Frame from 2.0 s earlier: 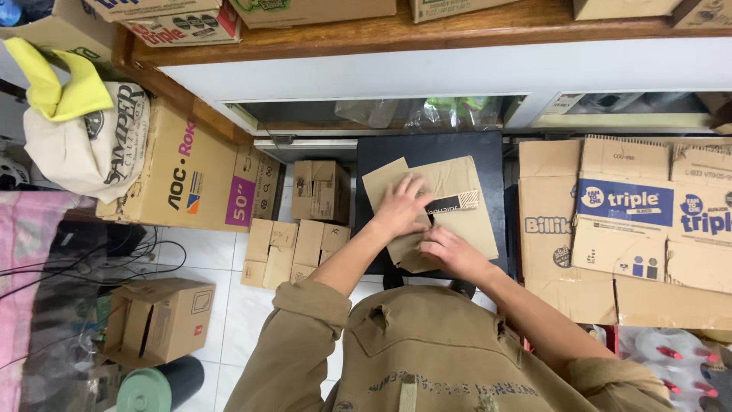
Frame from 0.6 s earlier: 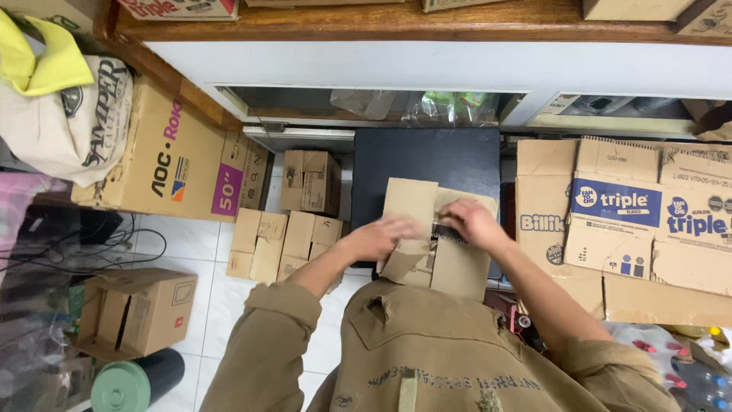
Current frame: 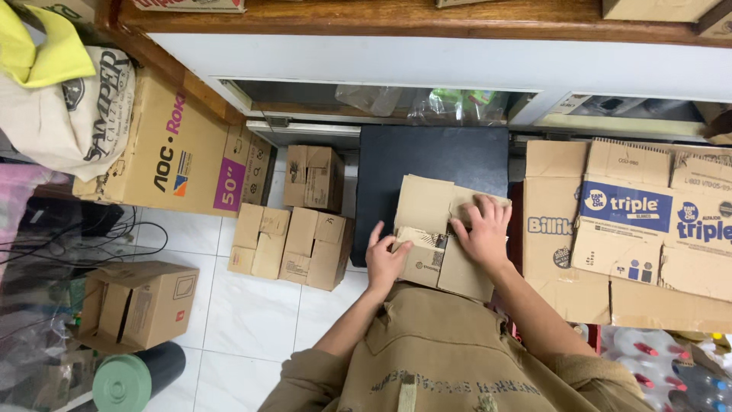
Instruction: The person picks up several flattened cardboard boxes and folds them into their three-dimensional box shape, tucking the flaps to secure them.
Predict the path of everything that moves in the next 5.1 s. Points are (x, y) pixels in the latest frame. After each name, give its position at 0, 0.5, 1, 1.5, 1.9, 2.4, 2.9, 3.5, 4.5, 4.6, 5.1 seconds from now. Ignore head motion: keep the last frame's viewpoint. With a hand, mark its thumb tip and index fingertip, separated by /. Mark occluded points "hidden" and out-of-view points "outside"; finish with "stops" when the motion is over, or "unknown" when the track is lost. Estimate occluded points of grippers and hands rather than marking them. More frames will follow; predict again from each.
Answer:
brown cardboard box with black label: (448, 238) (454, 232) (450, 233) (394, 220) (285, 235) (240, 243) (250, 243) (244, 234) stops
cardboard box with blue 'triple' print: (654, 217) (654, 217) (654, 217) hidden hidden hidden hidden hidden outside outside (685, 187)
left hand: (411, 244)/(399, 246) (406, 234)/(395, 225) (388, 242)/(382, 236) (356, 273)/(365, 269) (273, 285)/(276, 288) (243, 274)/(245, 276) (257, 277)/(253, 282) (368, 246)/(369, 243) (585, 219)/(546, 195) (582, 208)/(544, 194) (431, 204)/(431, 177)
right hand: (451, 221)/(461, 207) (477, 221)/(513, 197) (506, 214)/(502, 201) (440, 223)/(435, 198) (307, 216)/(312, 198) (261, 226)/(253, 208) (278, 229)/(271, 213) (404, 247)/(397, 243) (705, 260)/outside (710, 261)/(721, 274) (621, 258)/(646, 230)

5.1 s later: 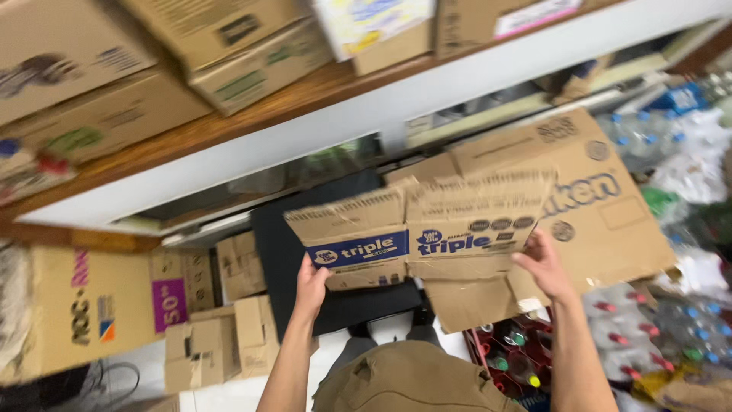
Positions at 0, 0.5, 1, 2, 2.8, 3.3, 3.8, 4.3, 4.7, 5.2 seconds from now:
cardboard box with blue 'triple' print: (417, 235) (345, 271) (332, 288) (312, 275) (312, 289) (307, 275) (307, 276) (310, 241) (320, 251) (304, 256)
left hand: (332, 269)/(324, 245) (266, 294)/(255, 277) (210, 305)/(247, 281) (239, 294)/(233, 271) (276, 320)/(274, 281) (257, 274)/(274, 245) (315, 264)/(304, 237) (321, 292)/(317, 264) (338, 254)/(326, 240) (337, 272)/(335, 249)
right hand: (506, 255)/(516, 222) (419, 261)/(413, 245) (421, 264)/(419, 239) (382, 260)/(373, 233) (364, 276)/(354, 242) (338, 306)/(350, 264) (368, 304)/(365, 288) (355, 254)/(373, 228) (395, 249)/(386, 221) (345, 256)/(343, 243)

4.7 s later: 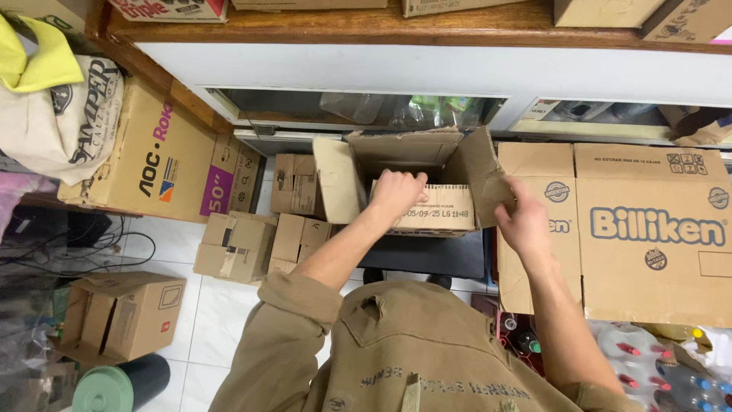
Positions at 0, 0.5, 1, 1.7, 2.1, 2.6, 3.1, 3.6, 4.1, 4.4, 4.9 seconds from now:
cardboard box with blue 'triple' print: (414, 185) (408, 182) (396, 187) (407, 193) (419, 196) (426, 185) (421, 188) (424, 187) (422, 193) (423, 199) (415, 202)
left hand: (424, 197)/(418, 180) (433, 209)/(441, 186) (403, 214)/(399, 206) (376, 200)/(374, 183) (361, 159)/(358, 145) (336, 190)/(353, 198) (371, 194)/(367, 186) (410, 223)/(412, 206) (403, 219)/(423, 166) (402, 210)/(419, 174) (380, 209)/(382, 175)
right hand: (498, 208)/(502, 178) (451, 196)/(453, 183) (435, 204)/(438, 181) (405, 229)/(407, 221) (423, 203)/(427, 180) (520, 202)/(489, 198) (484, 202)/(478, 194) (483, 207)/(489, 181) (442, 213)/(440, 208) (448, 188)/(447, 149) (390, 236)/(396, 204)

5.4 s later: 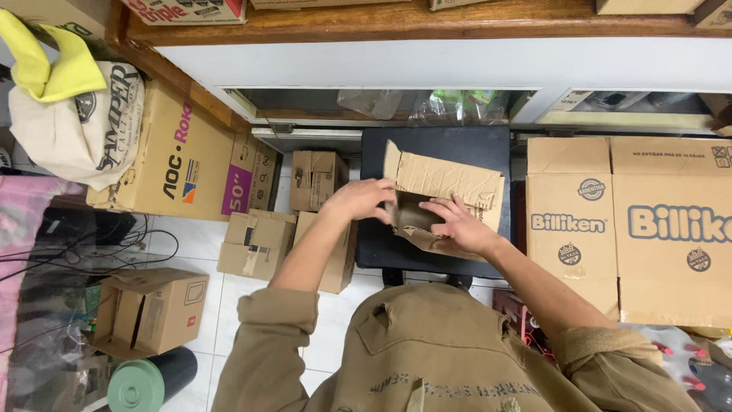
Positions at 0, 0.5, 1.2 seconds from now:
cardboard box with blue 'triple' print: (444, 203) (455, 198) (404, 211)
left hand: (391, 225)/(392, 207) (421, 195)/(431, 174) (378, 239)/(359, 235)
right hand: (430, 249)/(434, 232) (450, 229)/(459, 201) (447, 214)/(450, 195)

